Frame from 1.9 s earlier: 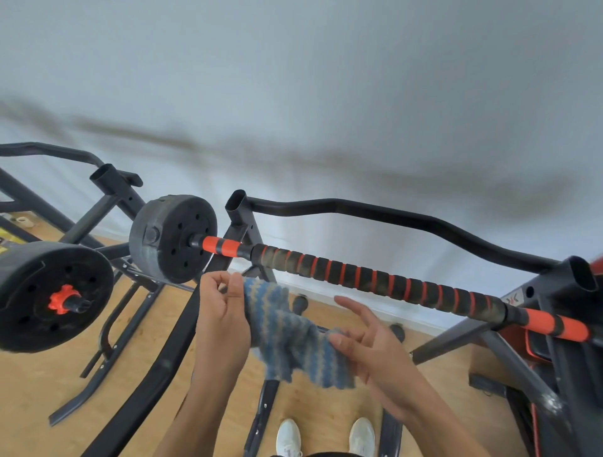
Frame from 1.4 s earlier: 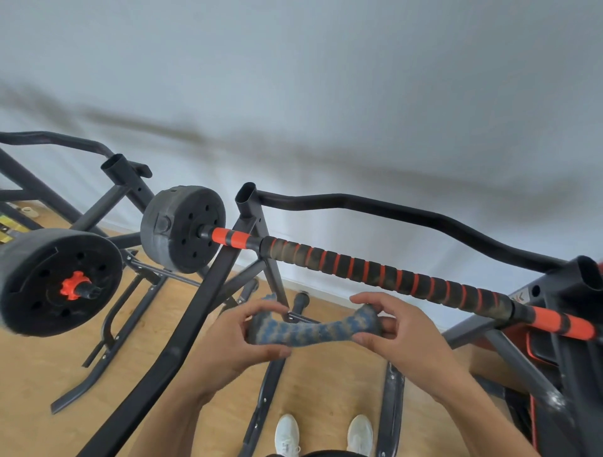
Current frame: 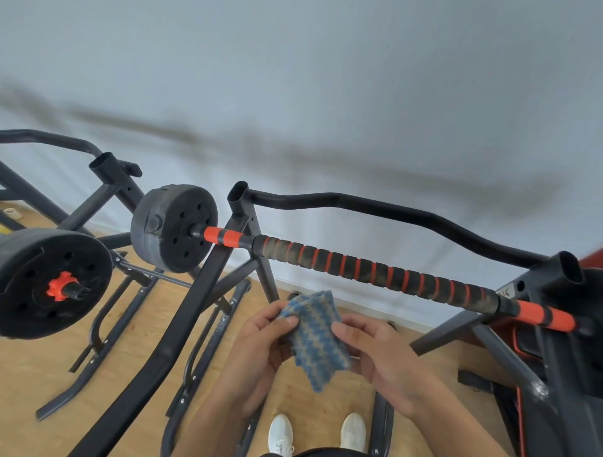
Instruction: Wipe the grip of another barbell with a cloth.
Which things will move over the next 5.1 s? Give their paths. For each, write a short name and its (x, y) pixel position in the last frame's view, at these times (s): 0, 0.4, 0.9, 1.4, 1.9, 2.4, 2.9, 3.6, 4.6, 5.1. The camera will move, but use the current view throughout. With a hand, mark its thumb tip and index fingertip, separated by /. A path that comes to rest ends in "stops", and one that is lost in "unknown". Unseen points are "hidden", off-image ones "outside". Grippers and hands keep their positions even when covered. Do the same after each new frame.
blue and grey striped cloth: (316, 337) (319, 337) (331, 345) (344, 315) (366, 316) (351, 303) (262, 289) (222, 224) (242, 226) (228, 236)
left hand: (301, 318)/(308, 307) (302, 316)/(309, 316) (330, 339)/(330, 326) (324, 303)/(316, 295) (360, 321)/(357, 276) (346, 314)/(334, 288) (250, 287)/(246, 271) (214, 235)/(213, 221) (235, 239)/(243, 228) (219, 251)/(220, 238)
right hand: (333, 323)/(321, 322) (335, 321)/(339, 302) (343, 326)/(348, 320) (367, 301)/(358, 283) (363, 292)/(353, 286) (351, 303)/(347, 281) (257, 282)/(259, 279) (275, 234)/(280, 216) (311, 263)/(314, 254) (316, 290)/(320, 267)

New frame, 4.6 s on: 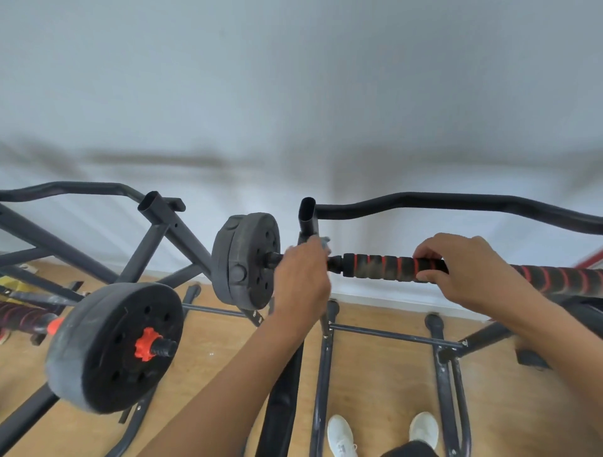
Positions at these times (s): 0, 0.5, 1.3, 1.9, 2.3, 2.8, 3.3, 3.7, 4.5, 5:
blue and grey striped cloth: (323, 246) (311, 259) (345, 259) (309, 276) (343, 296) (347, 313) (361, 389) (353, 307) (362, 293) (359, 311)
barbell with black and orange foam grip: (462, 273) (466, 281) (466, 283) (461, 301) (473, 309) (477, 322) (477, 322) (483, 327) (490, 318) (489, 313)
left hand: (319, 261)/(325, 248) (303, 277)/(302, 263) (336, 278)/(345, 259) (298, 295)/(308, 284) (326, 304)/(348, 292) (336, 302)/(351, 302) (337, 371)/(327, 341) (355, 327)/(334, 319) (365, 329)/(344, 307) (362, 314)/(338, 312)
right hand: (415, 274)/(416, 264) (425, 302)/(427, 276) (430, 293)/(439, 284) (445, 324)/(448, 299) (466, 339)/(461, 327) (417, 351)/(414, 314) (347, 388)/(345, 376) (358, 307)/(353, 314) (363, 301)/(353, 287) (355, 315)/(350, 310)

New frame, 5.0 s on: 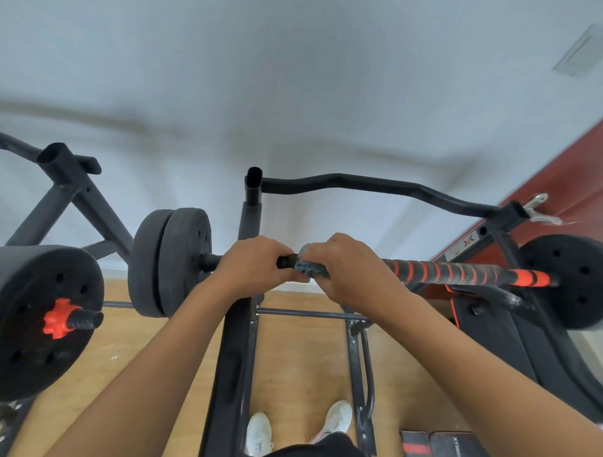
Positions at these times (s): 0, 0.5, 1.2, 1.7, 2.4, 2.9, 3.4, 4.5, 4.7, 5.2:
blue and grey striped cloth: (309, 265) (303, 262) (298, 251) (304, 249) (296, 245) (291, 233) (295, 228) (296, 235) (300, 234) (303, 235)
barbell with black and orange foam grip: (400, 270) (399, 271) (394, 271) (397, 269) (386, 260) (386, 256) (387, 250) (389, 254) (387, 255) (393, 259)
left hand: (310, 269)/(286, 272) (310, 276)/(294, 264) (312, 279)/(287, 267) (312, 276)/(293, 267) (307, 259)/(292, 261) (297, 257)/(290, 249) (299, 248)/(291, 242) (296, 251)/(290, 240) (297, 256)/(294, 238) (287, 253)/(284, 250)
right hand: (306, 268)/(300, 265) (305, 255)/(299, 251) (299, 247)/(292, 250) (303, 246)/(297, 249) (302, 245)/(299, 240) (295, 239)/(296, 238) (298, 231)/(298, 226) (296, 231)/(297, 234) (296, 232)/(296, 235) (307, 241)/(304, 237)

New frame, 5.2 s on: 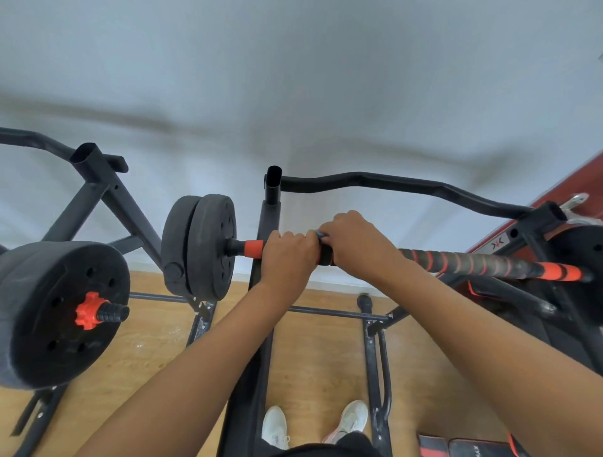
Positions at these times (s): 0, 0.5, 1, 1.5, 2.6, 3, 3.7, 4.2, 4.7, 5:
blue and grey striped cloth: (322, 235) (328, 220) (328, 232) (323, 222) (335, 207) (334, 213) (340, 211) (335, 212) (332, 203) (337, 206)
barbell with black and orange foam grip: (415, 261) (412, 249) (409, 239) (404, 238) (407, 233) (404, 226) (401, 225) (403, 223) (401, 223) (398, 221)
left hand: (305, 253)/(303, 249) (326, 255)/(316, 232) (310, 251)/(307, 244) (309, 230)/(307, 232) (324, 231)/(318, 222) (312, 233)/(311, 225) (320, 237)/(314, 231) (314, 216)/(312, 217) (314, 219)/(313, 216) (318, 236)/(313, 230)
right hand: (326, 241)/(323, 237) (335, 225)/(335, 226) (343, 234)/(333, 227) (335, 227)/(319, 218) (343, 210)/(344, 218) (345, 218)/(342, 217) (345, 213)/(341, 212) (348, 216)/(339, 214) (344, 209)/(337, 214) (348, 208)/(342, 211)

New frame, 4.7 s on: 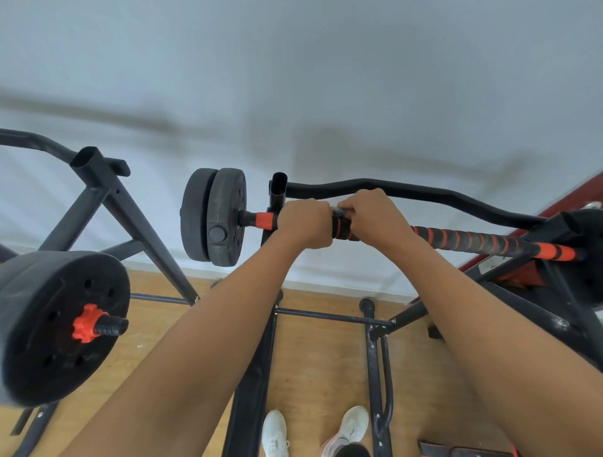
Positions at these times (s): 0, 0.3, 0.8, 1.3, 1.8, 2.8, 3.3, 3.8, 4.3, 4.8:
blue and grey striped cloth: (339, 212) (344, 215) (342, 208) (346, 218) (348, 221) (350, 212) (343, 212) (369, 223) (367, 207) (363, 217)
barbell with black and orange foam grip: (411, 235) (407, 233) (409, 232) (407, 229) (409, 229) (412, 228) (412, 231) (420, 229) (429, 231) (426, 231)
left hand: (320, 228)/(318, 224) (323, 245)/(318, 238) (319, 221)/(322, 220) (322, 236)/(318, 232) (322, 238)/(319, 233) (328, 243)/(319, 235) (327, 231)/(322, 227) (348, 239)/(335, 225) (339, 226)/(338, 223) (341, 233)/(335, 226)
right hand: (352, 218)/(344, 224) (355, 218)/(349, 221) (354, 212)/(348, 213) (359, 225)/(350, 218) (364, 223)/(353, 216) (360, 217)/(346, 206) (351, 218)/(340, 205) (380, 227)/(366, 212) (369, 208)/(367, 214) (370, 221)/(363, 221)

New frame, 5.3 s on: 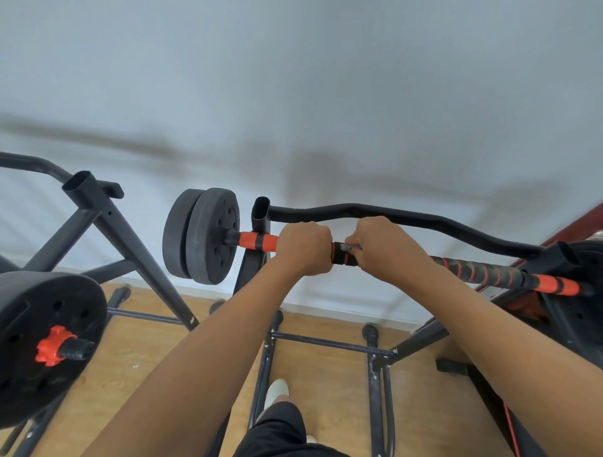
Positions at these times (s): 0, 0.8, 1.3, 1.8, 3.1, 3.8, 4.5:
left hand: (323, 251)/(316, 250) (323, 251)/(317, 250) (326, 268)/(321, 263) (320, 246)/(320, 246) (340, 261)/(331, 244) (336, 271)/(331, 261) (328, 259)/(325, 256)
right hand: (355, 247)/(363, 262) (355, 235)/(342, 241) (361, 248)/(342, 243) (361, 241)/(350, 249) (359, 245)/(352, 240) (359, 253)/(349, 238) (354, 242)/(350, 243)

